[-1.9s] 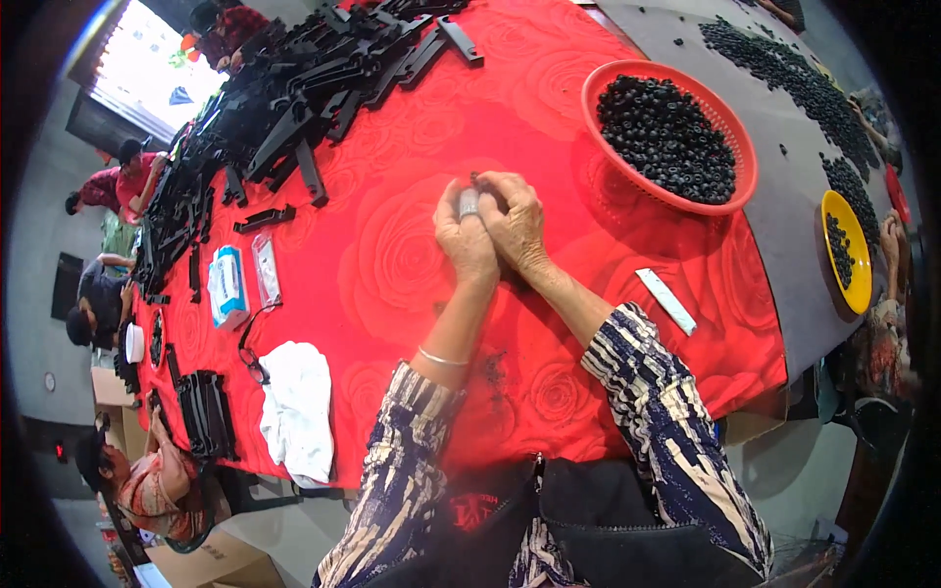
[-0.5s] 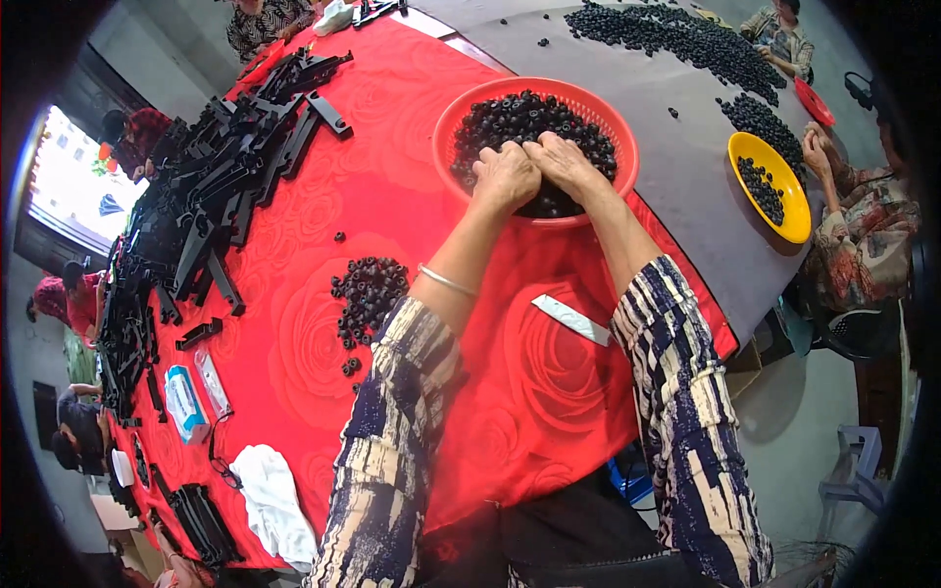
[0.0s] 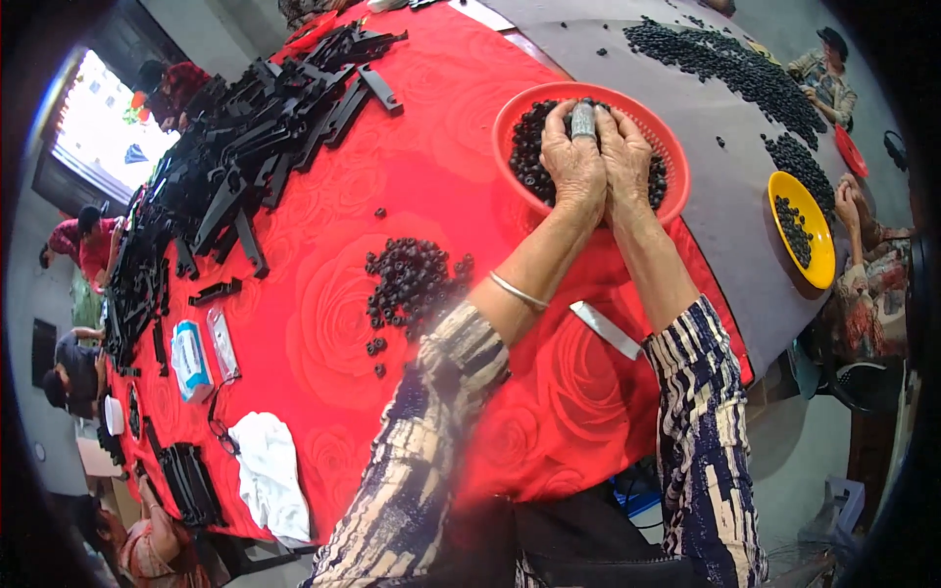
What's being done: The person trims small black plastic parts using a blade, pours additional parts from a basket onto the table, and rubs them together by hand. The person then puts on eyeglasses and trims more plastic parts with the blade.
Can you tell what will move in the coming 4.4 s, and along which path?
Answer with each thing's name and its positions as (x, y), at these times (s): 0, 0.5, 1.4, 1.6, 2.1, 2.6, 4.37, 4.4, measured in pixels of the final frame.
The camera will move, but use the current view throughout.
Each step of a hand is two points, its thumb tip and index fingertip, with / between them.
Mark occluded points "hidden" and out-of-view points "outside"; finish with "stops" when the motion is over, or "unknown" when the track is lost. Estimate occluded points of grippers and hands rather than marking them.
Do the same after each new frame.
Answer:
red plastic basket of black parts: (590, 154) (590, 154) (590, 154) (609, 153) (601, 142) (590, 149) stops
blade with white wrapped handle: (606, 329) (606, 329) (606, 329) (606, 329) (606, 329) (600, 327) (506, 300) (508, 300)
handful of small black plastic parts: (594, 129) (427, 230) hidden hidden hidden hidden hidden hidden
left hand: (599, 111)/(590, 103) (414, 229)/(406, 215) (392, 265)/(388, 257) (400, 276)/(391, 261) (335, 348)/(320, 323) (374, 424)/(369, 411) (416, 466)/(413, 476) (411, 468)/(410, 476)
right hand: (616, 108)/(608, 108) (421, 213)/(420, 204) (543, 217)/(537, 185) (589, 207)/(583, 182) (589, 190)/(580, 169) (610, 319)/(621, 305) (524, 286)/(515, 285) (522, 285)/(514, 282)

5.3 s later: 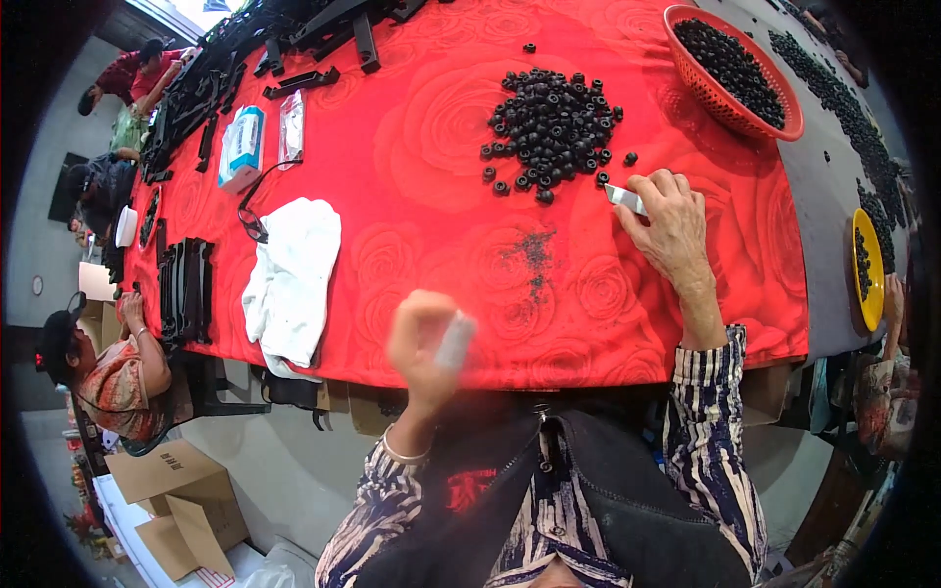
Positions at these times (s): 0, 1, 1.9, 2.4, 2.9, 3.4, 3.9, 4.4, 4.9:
blade with white wrapped handle: (629, 201) (649, 219) stops
thin metal-framed eyeglasses: hidden outside (655, 323) (628, 243) (618, 271) stops
left hand: (470, 322)/(446, 311) (492, 583)/(485, 554) (533, 320)/(546, 285) (426, 410)/(395, 371) outside outside outside outside outside
right hand: (629, 201)/(637, 185) (743, 577)/(776, 543) (762, 363)/(716, 336) (637, 299)/(640, 280) (751, 490)/(809, 386) unknown

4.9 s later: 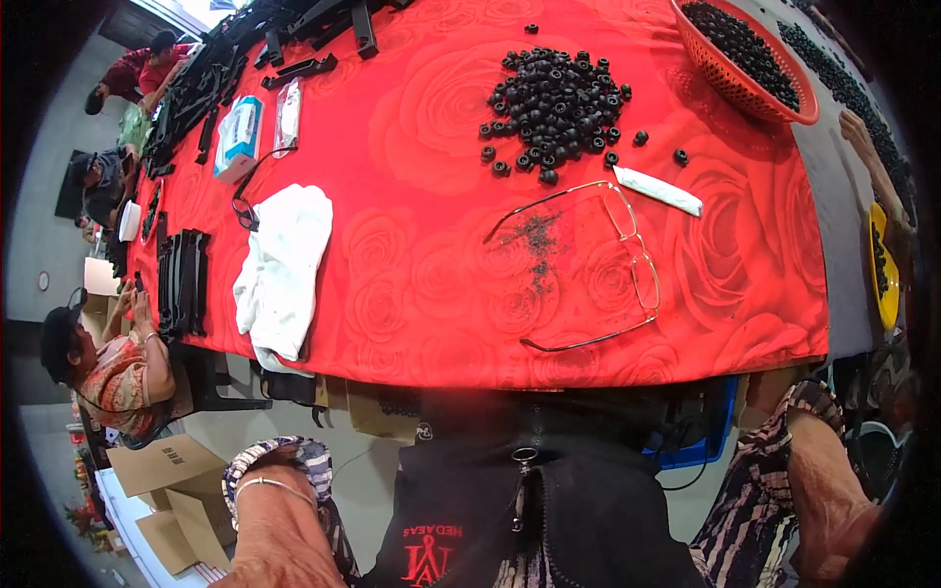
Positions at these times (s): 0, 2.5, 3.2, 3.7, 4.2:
thin metal-framed eyeglasses: (628, 244) (628, 244) (628, 244) (636, 245) (639, 229)

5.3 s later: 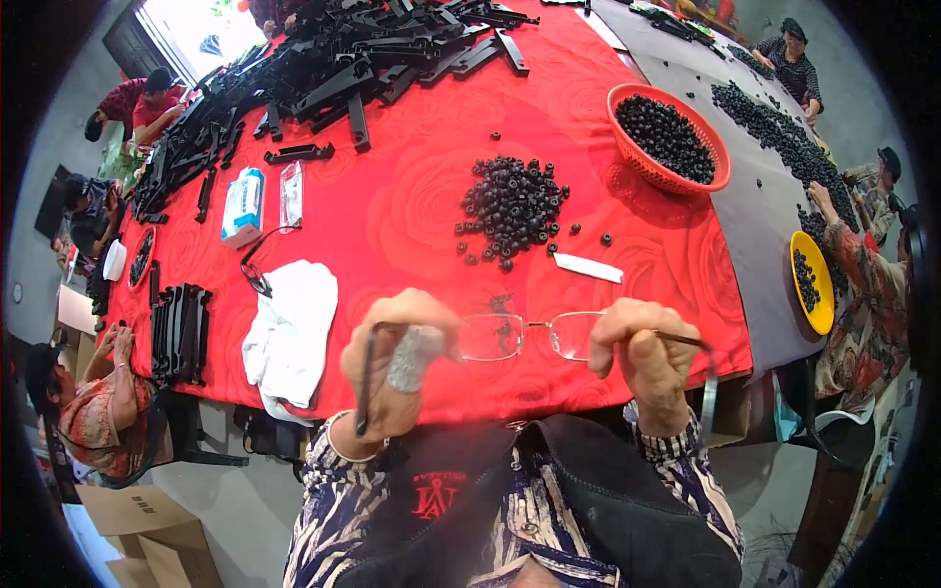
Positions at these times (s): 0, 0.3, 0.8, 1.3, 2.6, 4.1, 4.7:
blade with white wrapped handle: (588, 268) (588, 268) (588, 268) (588, 268) (588, 268) (579, 264) (564, 226)
thin metal-framed eyeglasses: (538, 331) (575, 366) (555, 435) (568, 525) hidden hidden hidden
left hand: (438, 328)/(451, 316) (402, 478)/(409, 434) (298, 582)/(368, 573) outside (219, 463)/(219, 442) (570, 464)/(457, 384) (445, 250)/(442, 232)
right hand: (645, 337)/(601, 336) (761, 404)/(664, 385) (764, 504)/(714, 475) outside outside (598, 276)/(594, 262) (572, 246)/(561, 231)

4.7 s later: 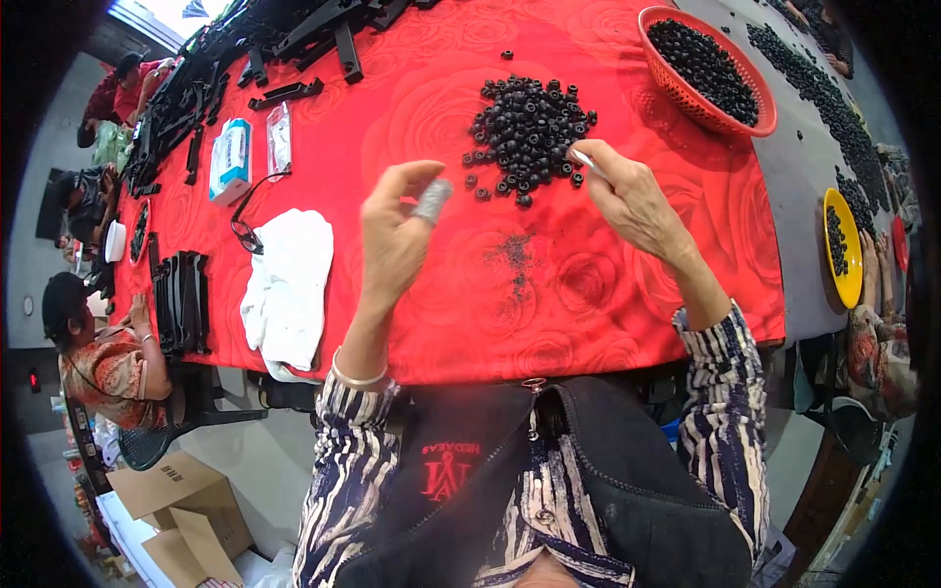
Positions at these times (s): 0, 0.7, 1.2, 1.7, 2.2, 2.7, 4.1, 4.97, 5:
blade with white wrapped handle: (585, 160) (563, 183) (563, 214) (560, 236) (569, 240) (569, 225) (556, 255) (560, 291) (560, 290)
small black plastic cap: (523, 201) (523, 201) (522, 201) (531, 239) (537, 236) (525, 230) (524, 239) stops
left hand: (441, 189)/(436, 168) (481, 195)/(483, 184) (506, 211)/(504, 187) (521, 238)/(518, 205) (515, 220)/(532, 215) (523, 234)/(526, 210) (511, 242)/(519, 224) (522, 246)/(528, 226) (522, 246)/(528, 227)
right hand: (594, 182)/(580, 163) (561, 183)/(543, 181) (572, 190)/(539, 196) (546, 252)/(530, 217) (544, 244)/(538, 215) (543, 238)/(532, 206) (539, 246)/(530, 217) (544, 268)/(544, 233) (544, 268)/(544, 233)

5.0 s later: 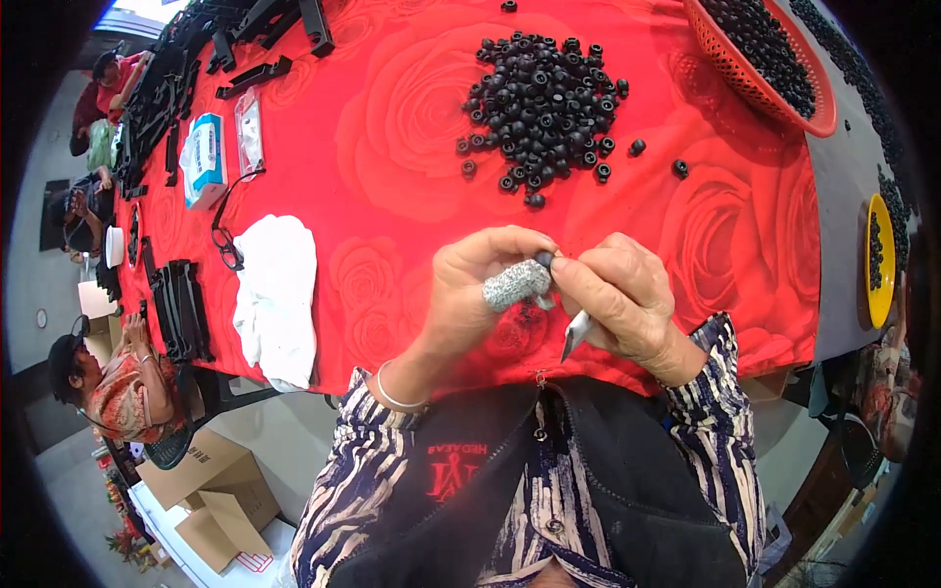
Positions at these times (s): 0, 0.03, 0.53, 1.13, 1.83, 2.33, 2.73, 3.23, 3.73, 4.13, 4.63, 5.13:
blade with white wrapped handle: (576, 331) (577, 329) (568, 312) (611, 229) (565, 245) (564, 244) (564, 244) (560, 243) (568, 263) (562, 275) (583, 219) (560, 268)
left hand: (533, 269)/(542, 241) (533, 269)/(542, 241) (528, 263)/(538, 241) (521, 270)/(534, 243) (529, 268)/(533, 234) (526, 268)/(533, 233) (526, 263)/(533, 231) (526, 260)/(531, 234) (524, 250)/(537, 232) (525, 244)/(537, 228) (429, 210)/(417, 196) (519, 243)/(530, 232)
right hand: (559, 296)/(560, 266) (559, 295)/(560, 265) (556, 267)/(556, 258) (583, 261)/(585, 206) (563, 263)/(559, 228) (564, 255)/(562, 231) (562, 257)/(560, 233) (558, 256)/(557, 237) (558, 271)/(553, 229) (555, 280)/(554, 240) (577, 227)/(576, 200) (558, 267)/(542, 229)

